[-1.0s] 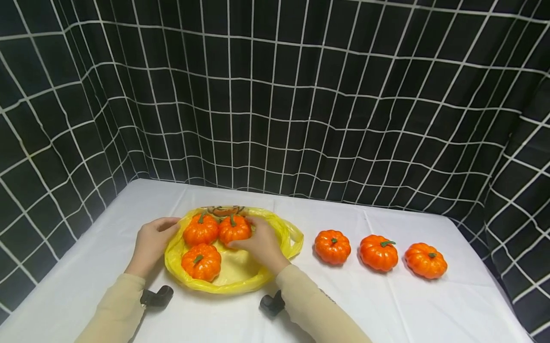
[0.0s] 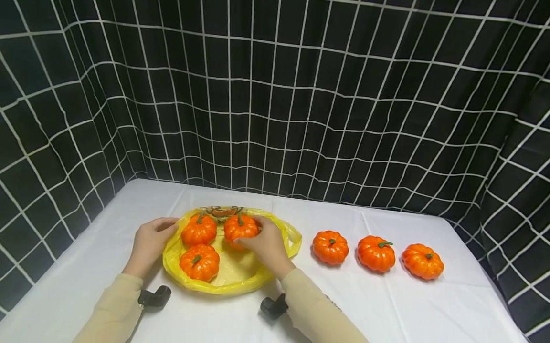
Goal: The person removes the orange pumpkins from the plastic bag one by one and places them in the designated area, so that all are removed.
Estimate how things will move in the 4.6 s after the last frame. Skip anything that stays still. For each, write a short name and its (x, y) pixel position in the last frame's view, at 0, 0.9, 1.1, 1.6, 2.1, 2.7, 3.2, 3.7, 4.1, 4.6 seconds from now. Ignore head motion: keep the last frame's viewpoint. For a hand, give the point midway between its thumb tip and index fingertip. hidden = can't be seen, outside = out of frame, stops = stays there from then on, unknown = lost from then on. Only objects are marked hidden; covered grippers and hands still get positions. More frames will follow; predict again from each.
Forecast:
small orange pumpkin: (241, 232) (274, 241) (284, 245) (307, 260) (324, 276) (339, 289) (343, 296) stops
right hand: (258, 223) (290, 233) (299, 237) (321, 251) (337, 265) (350, 275) (353, 282) stops

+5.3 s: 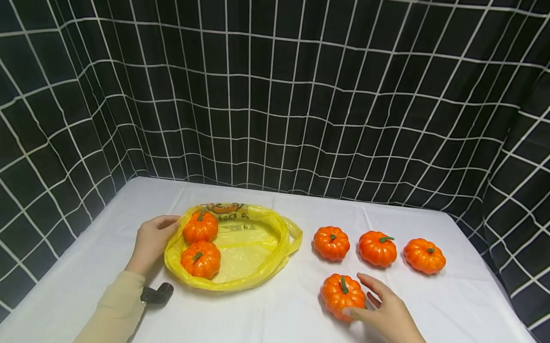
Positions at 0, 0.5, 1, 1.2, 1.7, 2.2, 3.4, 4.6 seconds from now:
small orange pumpkin: (201, 260) (201, 260) (201, 260) (201, 260) (201, 260) (201, 260) (199, 260) (253, 242)
right hand: (354, 279) (334, 262) (283, 252) (268, 249) (242, 246) (226, 245) (221, 246) (270, 231)

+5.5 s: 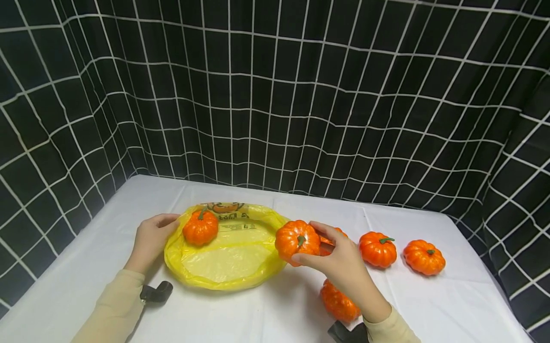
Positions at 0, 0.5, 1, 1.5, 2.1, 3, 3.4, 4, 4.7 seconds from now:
small orange pumpkin: (297, 242) (337, 247) (370, 262) (396, 280) (401, 293) (401, 301) stops
right hand: (311, 231) (348, 235) (379, 248) (403, 263) (408, 277) (406, 286) (406, 288) (406, 288) (409, 280)

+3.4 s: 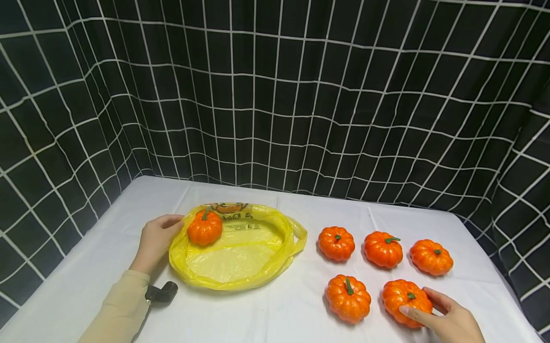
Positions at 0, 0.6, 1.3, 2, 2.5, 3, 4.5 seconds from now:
right hand: (412, 289) (413, 289) (415, 281) (322, 246) (267, 237) (241, 223) (226, 219)

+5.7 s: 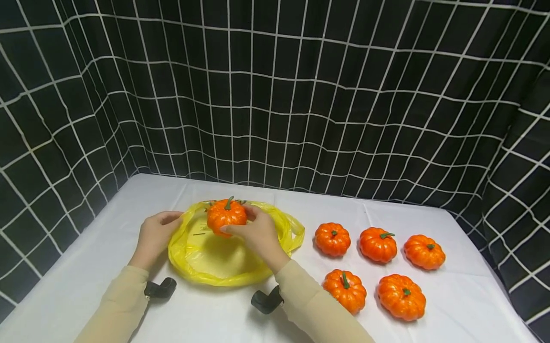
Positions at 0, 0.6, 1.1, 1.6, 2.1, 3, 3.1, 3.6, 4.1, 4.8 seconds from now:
small orange pumpkin: (227, 218) (249, 222) (278, 222) (300, 226) (327, 233) (376, 245) (381, 246) (411, 252) (434, 259) (457, 277)
right hand: (248, 211) (270, 215) (298, 217) (319, 220) (342, 225) (390, 238) (395, 239) (426, 242) (449, 250) (471, 274)

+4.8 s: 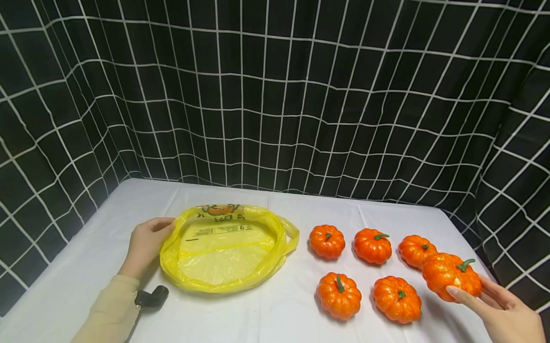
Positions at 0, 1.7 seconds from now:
small orange pumpkin: (451, 277) (448, 297)
right hand: (466, 274) (456, 292)

